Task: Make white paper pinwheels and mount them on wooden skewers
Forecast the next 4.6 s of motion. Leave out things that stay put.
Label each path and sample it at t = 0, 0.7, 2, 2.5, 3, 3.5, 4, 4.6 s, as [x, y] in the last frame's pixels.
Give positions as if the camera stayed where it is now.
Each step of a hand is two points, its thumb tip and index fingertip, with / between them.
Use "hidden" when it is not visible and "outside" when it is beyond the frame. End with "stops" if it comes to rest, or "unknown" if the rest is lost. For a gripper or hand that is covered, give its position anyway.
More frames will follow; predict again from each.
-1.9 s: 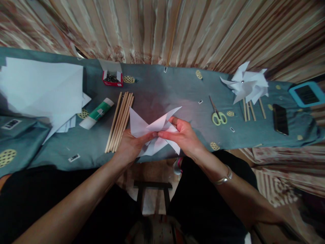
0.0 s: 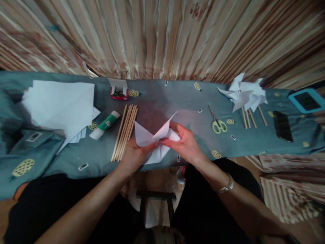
white paper pinwheel: [157, 140] [154, 137] [165, 139] [164, 140] [166, 141] [180, 145] [187, 154] [187, 154]
wooden skewer: hidden hidden [128, 131] [131, 139] [147, 136] [151, 144] [157, 149] [158, 152]
left hand: [160, 143]/[157, 140] [159, 140]/[156, 138] [132, 125]/[132, 126] [133, 127]/[132, 132] [144, 138]/[147, 139] [146, 145]/[150, 146] [154, 149]/[156, 152] [155, 151]/[159, 154]
right hand: [160, 141]/[164, 127] [158, 137]/[162, 124] [169, 141]/[171, 126] [168, 142]/[170, 128] [170, 144]/[171, 130] [190, 147]/[188, 128] [191, 155]/[191, 140] [189, 153]/[189, 138]

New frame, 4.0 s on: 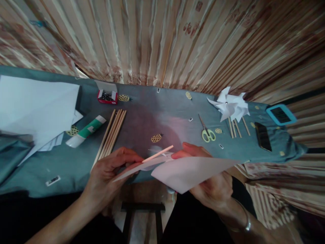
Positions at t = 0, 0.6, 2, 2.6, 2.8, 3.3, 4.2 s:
white paper pinwheel: [175, 168] [175, 168] [174, 165] [172, 164] [169, 164] [162, 167] [158, 167]
wooden skewer: [144, 161] [145, 164] [144, 165] [141, 181] [146, 211] [158, 210] [157, 200]
left hand: [141, 162]/[143, 165] [141, 164]/[146, 167] [139, 168]/[144, 170] [149, 182]/[151, 182] [162, 198]/[158, 194] [167, 200]/[166, 195] [163, 188]/[162, 187]
right hand: [180, 169]/[179, 154] [178, 166]/[177, 151] [178, 162]/[178, 145] [181, 162]/[178, 139] [177, 162]/[169, 144] [166, 164]/[160, 158] [161, 156]/[156, 154]

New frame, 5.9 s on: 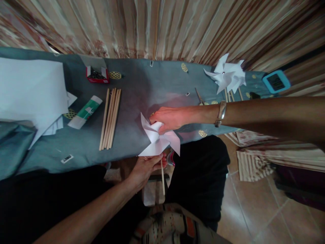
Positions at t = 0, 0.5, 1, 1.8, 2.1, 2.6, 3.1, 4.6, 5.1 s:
white paper pinwheel: [159, 138] [159, 138] [159, 137] [160, 137] [161, 133] [153, 115] [141, 78] [116, 51] [145, 73]
wooden skewer: [162, 164] [162, 164] [162, 164] [162, 166] [162, 165] [154, 150] [148, 121] [129, 99] [142, 110]
small metal thumbtack: hidden hidden hidden hidden hidden [154, 115] [142, 78] [118, 50] [146, 72]
left hand: [166, 154]/[165, 156] [166, 155]/[164, 155] [166, 154]/[164, 155] [167, 156]/[165, 155] [168, 154]/[167, 154] [161, 140]/[159, 140] [151, 110]/[150, 111] [135, 107]/[134, 102] [145, 117]/[144, 113]
right hand: [161, 132]/[156, 130] [159, 132]/[154, 130] [159, 132]/[155, 129] [162, 132]/[157, 130] [163, 129]/[154, 120] [163, 89]/[159, 78] [167, 99]/[163, 98] [128, 128]/[132, 133] [175, 74]/[170, 71]

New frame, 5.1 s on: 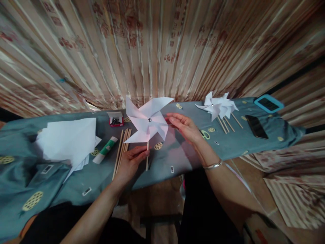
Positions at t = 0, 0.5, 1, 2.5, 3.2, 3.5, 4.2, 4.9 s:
small metal thumbtack: [150, 119] [152, 120] [151, 120] [149, 119] [147, 118] [156, 123] [153, 120] [149, 121]
right hand: [169, 119]/[167, 116] [162, 128]/[160, 124] [160, 130]/[158, 126] [165, 131]/[164, 124] [158, 139]/[159, 139] [173, 121]/[174, 111] [169, 126]/[167, 121] [169, 130]/[167, 138]

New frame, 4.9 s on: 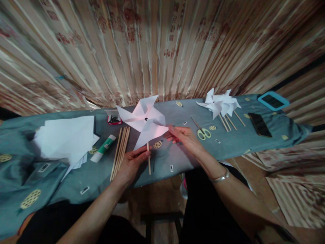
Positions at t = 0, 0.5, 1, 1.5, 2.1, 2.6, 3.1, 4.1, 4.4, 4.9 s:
white paper pinwheel: [146, 120] [160, 129] [161, 131] [160, 131] [161, 132] [163, 130] [161, 131] [163, 131] [162, 131] [152, 137]
wooden skewer: [148, 148] [158, 156] [156, 155] [156, 155] [155, 155] [152, 150] [152, 152] [154, 153] [153, 155] [151, 160]
small metal thumbtack: [146, 119] [161, 129] [163, 130] [162, 130] [163, 130] [164, 129] [164, 130] [165, 131] [163, 131] [153, 137]
left hand: [152, 152]/[151, 147] [162, 162]/[159, 158] [159, 161]/[158, 158] [158, 162]/[157, 159] [156, 161]/[157, 158] [152, 157]/[154, 155] [152, 159]/[154, 156] [154, 160]/[156, 159] [155, 157]/[159, 158] [151, 151]/[148, 159]
right hand: [167, 128]/[166, 136] [166, 130]/[165, 128] [165, 132]/[165, 130] [163, 133]/[165, 130] [164, 133]/[164, 130] [165, 130]/[164, 127] [164, 131]/[164, 128] [164, 132]/[167, 128] [163, 132]/[165, 129] [152, 138]/[156, 139]

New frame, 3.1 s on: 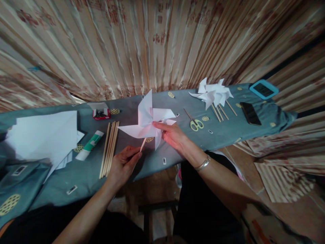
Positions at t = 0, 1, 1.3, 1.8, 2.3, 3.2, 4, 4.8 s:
white paper pinwheel: [151, 124] [152, 124] [151, 125] [140, 131] [153, 132] [137, 136] [131, 139] [131, 143]
wooden skewer: [142, 146] [143, 148] [142, 150] [140, 155] [138, 160] stops
small metal thumbtack: [153, 123] [154, 124] [153, 124] [141, 131] [155, 132] [138, 137] [134, 137] [137, 142]
left hand: [142, 153]/[145, 151] [144, 155]/[147, 153] [145, 151]/[149, 152] [140, 146]/[138, 154] [133, 145]/[133, 136] [141, 140]/[137, 137] [137, 140]/[133, 135] [138, 142]/[134, 138]
right hand: [153, 124]/[154, 121] [154, 125]/[157, 121] [153, 125]/[154, 122] [140, 131]/[145, 133] [155, 133]/[158, 130] [136, 139]/[138, 134] [137, 140]/[133, 139] [138, 142]/[138, 143]

